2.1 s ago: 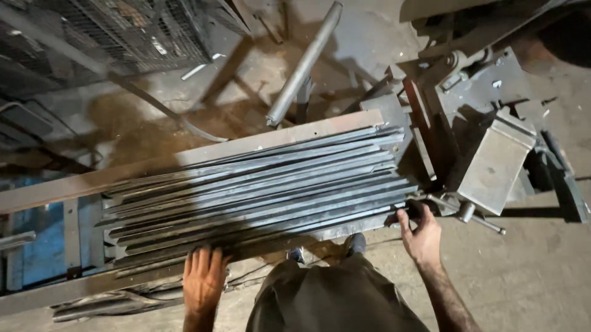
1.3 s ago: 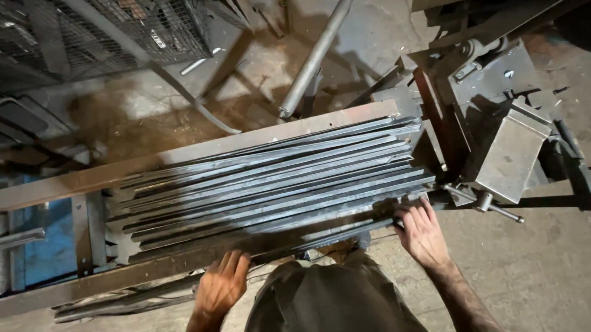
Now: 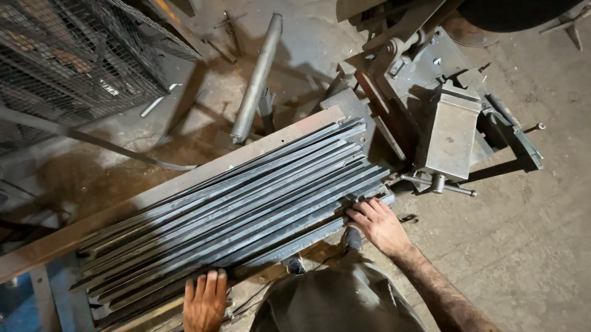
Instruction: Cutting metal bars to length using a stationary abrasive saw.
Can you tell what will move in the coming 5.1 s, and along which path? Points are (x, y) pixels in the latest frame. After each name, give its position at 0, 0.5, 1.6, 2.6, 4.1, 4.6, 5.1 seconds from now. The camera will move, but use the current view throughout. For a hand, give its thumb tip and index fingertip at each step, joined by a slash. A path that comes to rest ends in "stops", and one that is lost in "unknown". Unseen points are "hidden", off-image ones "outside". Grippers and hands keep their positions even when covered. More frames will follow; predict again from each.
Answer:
long dark steel bar: hidden hidden (243, 213) (234, 232) (201, 238) (253, 242) (264, 239)
left hand: (221, 284)/(220, 270) (220, 276)/(206, 268) (108, 285)/(95, 300) (97, 285)/(94, 289) (228, 228)/(221, 215) (298, 221)/(306, 202) (305, 228)/(310, 208)
right hand: (353, 225)/(349, 209) (351, 209)/(358, 192) (357, 150)/(370, 144) (352, 170)/(349, 171) (319, 169)/(323, 178) (404, 168)/(404, 176) (389, 180)/(394, 182)

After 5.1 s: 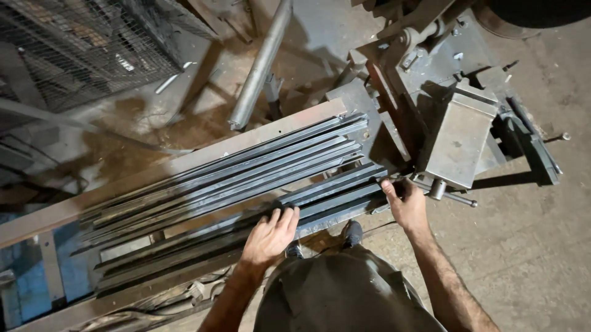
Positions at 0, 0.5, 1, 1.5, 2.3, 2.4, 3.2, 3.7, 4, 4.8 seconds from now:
long dark steel bar: (245, 234) (245, 234) (240, 238) (235, 245) (241, 240) (239, 238) (238, 229) (236, 232) (238, 236) (231, 253)
left hand: (287, 227)/(294, 207) (286, 227)/(285, 216) (280, 231)/(274, 221) (249, 252)/(244, 241) (257, 243)/(247, 238) (256, 242)/(248, 234) (253, 230)/(249, 223) (246, 235)/(238, 226) (239, 241)/(231, 233) (239, 262)/(231, 249)
right hand: (382, 182)/(390, 184) (379, 180)/(391, 181) (377, 183)/(391, 182) (376, 188)/(391, 184) (387, 180)/(393, 176) (387, 178)/(396, 172) (377, 171)/(393, 170) (374, 170)/(387, 172) (384, 181)/(401, 175) (368, 211)/(384, 195)

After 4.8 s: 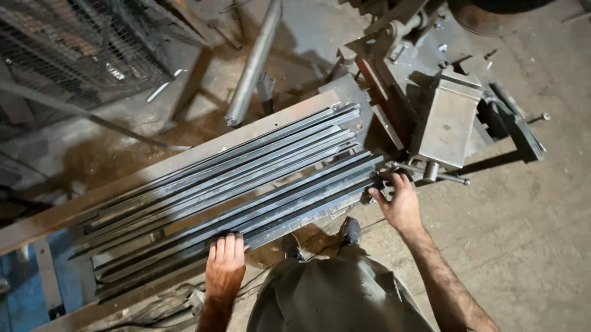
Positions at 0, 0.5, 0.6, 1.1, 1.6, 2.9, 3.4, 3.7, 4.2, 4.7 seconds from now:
long dark steel bar: (238, 236) (238, 240) (238, 240) (295, 232) (490, 106) (379, 58) (388, 67) (378, 76) (378, 81) (393, 77)
steel vise T-handle: (431, 172) (431, 172) (431, 172) (431, 172) (431, 172) (431, 172) (431, 172) (431, 172) (440, 185) (435, 188)
left hand: (246, 246)/(238, 234) (241, 250)/(239, 243) (243, 249)/(239, 243) (310, 235)/(296, 217) (471, 109)/(469, 104) (432, 82)/(429, 77) (437, 85)/(437, 83) (421, 95)/(424, 89) (416, 97)/(417, 91) (434, 93)/(434, 92)
right hand: (369, 190)/(383, 175) (370, 192)/(384, 180) (370, 193)/(384, 181) (457, 203)/(473, 189) outside (521, 248)/(525, 249) (522, 242)/(523, 242) (515, 212)/(512, 208) (477, 191)/(475, 190) (467, 189)/(463, 185)

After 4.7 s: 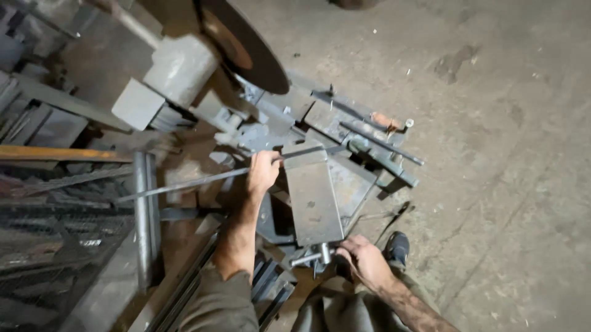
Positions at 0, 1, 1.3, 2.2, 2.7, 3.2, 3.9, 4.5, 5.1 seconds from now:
steel vise T-handle: (321, 255) (313, 262) (310, 267) (317, 264) (315, 263) (322, 259) (321, 249) (318, 251) (315, 246)
left hand: (277, 162)/(279, 159) (273, 166)/(272, 160) (272, 165)/(271, 159) (274, 167)/(271, 164) (274, 168)/(273, 164) (277, 166)/(275, 160) (270, 222)/(285, 223) (253, 235)/(272, 241) (260, 237)/(276, 244)
right hand: (338, 253)/(337, 246) (333, 262)/(316, 257) (322, 254)/(302, 263) (308, 256)/(319, 259) (317, 254)/(303, 263) (352, 253)/(358, 247) (351, 248)/(366, 248) (346, 251)/(361, 245) (328, 237)/(332, 237)

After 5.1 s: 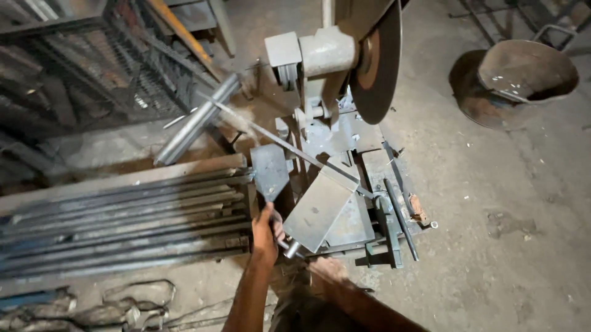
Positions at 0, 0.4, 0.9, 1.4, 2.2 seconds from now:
left hand: (269, 204)/(274, 219) (264, 202)/(270, 220) (281, 211)/(277, 222) (268, 210)/(277, 227) (274, 215)/(280, 229)
right hand: (305, 255)/(308, 258) (310, 264)/(318, 270) (308, 267)/(318, 266) (304, 262)/(312, 265) (315, 274)/(324, 276)

